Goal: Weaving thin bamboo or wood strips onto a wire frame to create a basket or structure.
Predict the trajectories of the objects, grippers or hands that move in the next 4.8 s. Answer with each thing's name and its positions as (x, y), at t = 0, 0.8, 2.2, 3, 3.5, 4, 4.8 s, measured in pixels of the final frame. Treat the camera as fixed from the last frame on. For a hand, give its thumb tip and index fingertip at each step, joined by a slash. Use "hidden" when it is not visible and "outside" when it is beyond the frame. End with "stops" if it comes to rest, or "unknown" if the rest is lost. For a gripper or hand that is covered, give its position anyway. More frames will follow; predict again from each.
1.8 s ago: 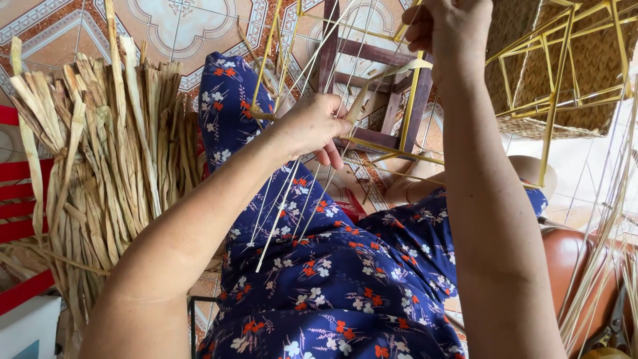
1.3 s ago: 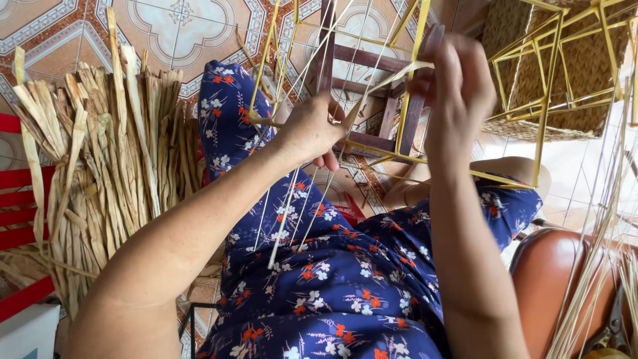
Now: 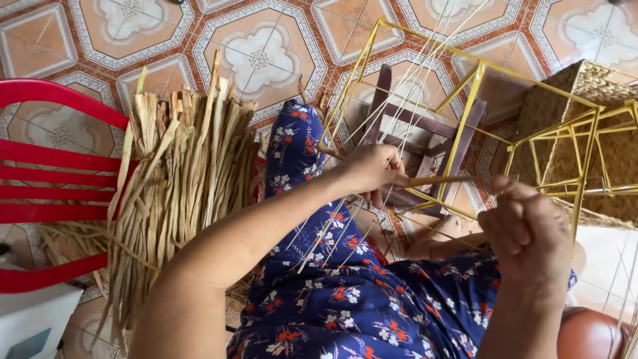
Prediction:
flat dried fibre strip: (444, 181) (469, 142) (458, 147) (467, 148) (467, 145) stops
thin bamboo stick: (411, 125) (421, 145) (419, 142) (422, 141) (423, 140) (426, 139) (421, 137)
right hand: (536, 198)/(500, 192) (411, 209)/(417, 184) (618, 277)/(603, 264) outside outside outside outside

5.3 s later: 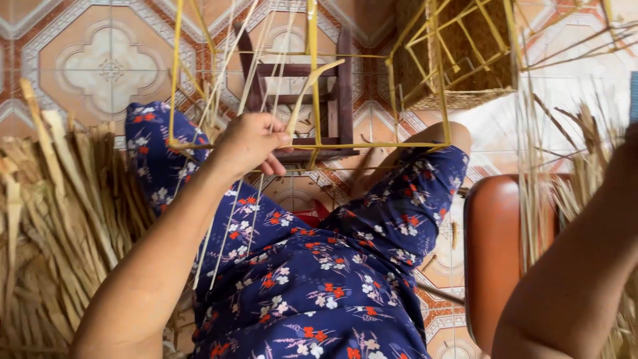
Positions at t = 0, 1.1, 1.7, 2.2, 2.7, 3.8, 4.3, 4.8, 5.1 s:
yellow wire basket frame: (311, 60) (301, 76) (338, 52) (338, 65) (326, 63) (315, 59) (312, 54) (294, 64) (292, 63)
flat dried fibre strip: (309, 82) (295, 118) (341, 82) (340, 85) (339, 65) (319, 72) (308, 84) (295, 83) (291, 80)
thin bamboo stick: (276, 100) (273, 101) (297, 81) (297, 81) (292, 80) (279, 86) (272, 92) (259, 90) (254, 91)
thin bamboo stick: hidden (442, 137) outside (619, 310) hidden hidden hidden hidden hidden
thin bamboo stick: hidden hidden hidden hidden (534, 235) (569, 220) hidden hidden hidden
left hand: (287, 138)/(286, 140) (220, 9)/outside (286, 121)/(292, 106) (290, 137)/(287, 128) (290, 127)/(286, 127) (283, 131)/(283, 133) (285, 131)/(285, 128) (282, 132)/(281, 132) (281, 131)/(280, 133)
right hand: (629, 93)/outside (479, 156)/(466, 155) outside (603, 338)/(607, 337) (529, 255)/(536, 253) (573, 243)/(574, 238) unknown

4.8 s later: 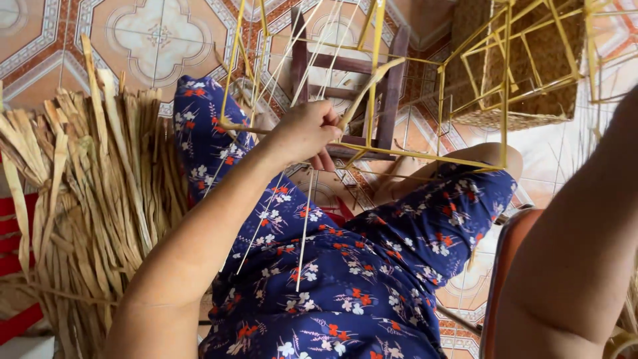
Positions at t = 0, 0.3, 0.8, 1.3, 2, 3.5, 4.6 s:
flat dried fibre strip: (369, 85) (365, 81) (354, 85) (367, 66) (364, 65) (361, 155) (371, 70)
thin bamboo stick: hidden hidden (344, 120) (344, 109) (347, 106) (336, 91) (308, 85)
left hand: (339, 131)/(337, 131) (339, 130)/(336, 131) (335, 129)/(336, 131) (334, 122)/(330, 118) (330, 125)/(337, 126) (337, 130)/(343, 127) (345, 129)/(341, 133)
right hand: outside/(630, 36) outside (374, 37)/(375, 45) (360, 160)/(349, 159) (328, 149)/(326, 129) (375, 167)/(368, 172) (543, 310)/(553, 319)

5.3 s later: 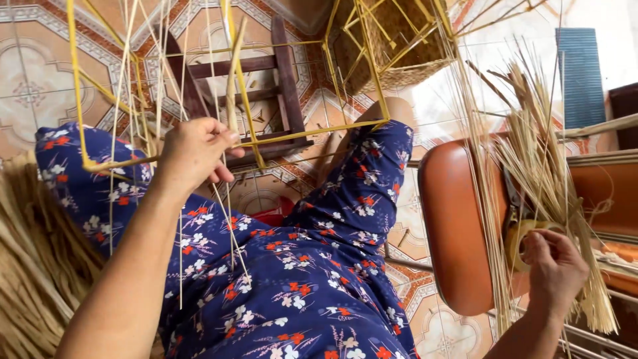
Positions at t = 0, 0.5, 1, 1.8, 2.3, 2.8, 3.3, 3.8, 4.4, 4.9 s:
yellow wire basket frame: (233, 65) (236, 56) (225, 69) (220, 64) (217, 62) (221, 62) stops
flat dried fibre strip: (232, 75) (235, 69) (224, 81) (218, 86) (219, 75) (219, 57) (214, 48) (215, 37) (234, 114) (233, 114)
thin bamboo stick: (194, 90) (188, 95) (178, 109) hidden hidden hidden hidden hidden hidden hidden
thin bamboo stick: (560, 170) (601, 197) (461, 167) (229, 119) (226, 111) (232, 112) (228, 113) (231, 109) (215, 103) (215, 103)
left hand: (234, 134)/(235, 140) (236, 132)/(237, 138) (230, 138)/(227, 143) (227, 135)/(229, 137) (225, 137)/(220, 132) (226, 130)/(237, 132) (226, 133)/(239, 132) (231, 136)/(241, 140) (229, 141)/(238, 139) (229, 142)/(237, 144)
right hand: (537, 236)/(537, 232) (586, 214)/(582, 214) (493, 16)/(468, 17) (223, 41)/(229, 48) (266, 112)/(261, 121) (241, 169)/(236, 157) (236, 194)/(238, 205) (242, 177)/(247, 148) (241, 179)/(241, 149) (231, 168)/(239, 136)

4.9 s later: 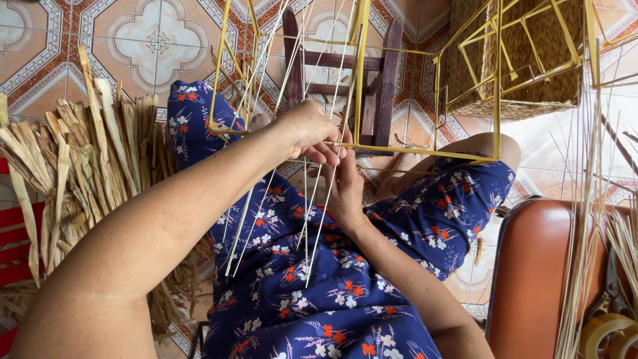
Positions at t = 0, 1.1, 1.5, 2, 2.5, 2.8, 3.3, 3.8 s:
flat dried fibre strip: (348, 110) (402, 199) (358, 86) (350, 160) (353, 162) (401, 184) (403, 148) (352, 98)
thin bamboo stick: (335, 95) (347, 94) (343, 91) (380, 101) (377, 93) (361, 99) (348, 95) (350, 93)
left hand: (334, 135)/(338, 138) (346, 136)/(347, 131) (349, 136)/(345, 127) (345, 143)/(339, 162) (342, 143)/(342, 154) (351, 145)/(354, 132) (350, 148)/(356, 132) (344, 142)/(341, 149)
right hand: (326, 160)/(344, 132) (378, 161)/(375, 174) (385, 101)/(361, 110) (351, 172)/(358, 160) (356, 173)/(351, 172) (398, 159)/(382, 164) (396, 124)/(375, 125) (399, 157)/(384, 159)

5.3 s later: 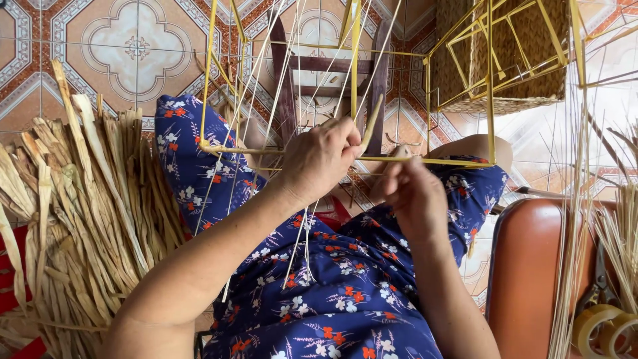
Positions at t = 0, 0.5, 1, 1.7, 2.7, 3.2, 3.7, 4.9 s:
yellow wire basket frame: (353, 68) (356, 60) (354, 59) (362, 63) (368, 78) (359, 66) (350, 64) (348, 61)
flat dried fibre strip: (372, 122) (367, 154) (401, 105) (380, 162) (391, 109) (380, 103) (378, 98) (362, 113)
thin bamboo stick: (363, 98) (370, 95) (366, 92) (343, 93) (356, 100) (338, 89) (334, 94) hidden
thin bamboo stick: hidden hidden hidden hidden (570, 259) hidden hidden (372, 121)
left hand: (361, 146)/(353, 143) (354, 153)/(358, 146) (368, 144)/(358, 142) (363, 160)/(369, 148) (374, 153)/(365, 159) (363, 143)/(358, 145) (362, 142)/(358, 142) (355, 141)/(361, 88)
right hand: (415, 159)/(391, 165) (368, 161)/(370, 156) (396, 160)/(379, 164) (401, 157)/(386, 163) (561, 296)/(567, 301) outside (631, 19)/(614, 34) (371, 153)/(368, 135)

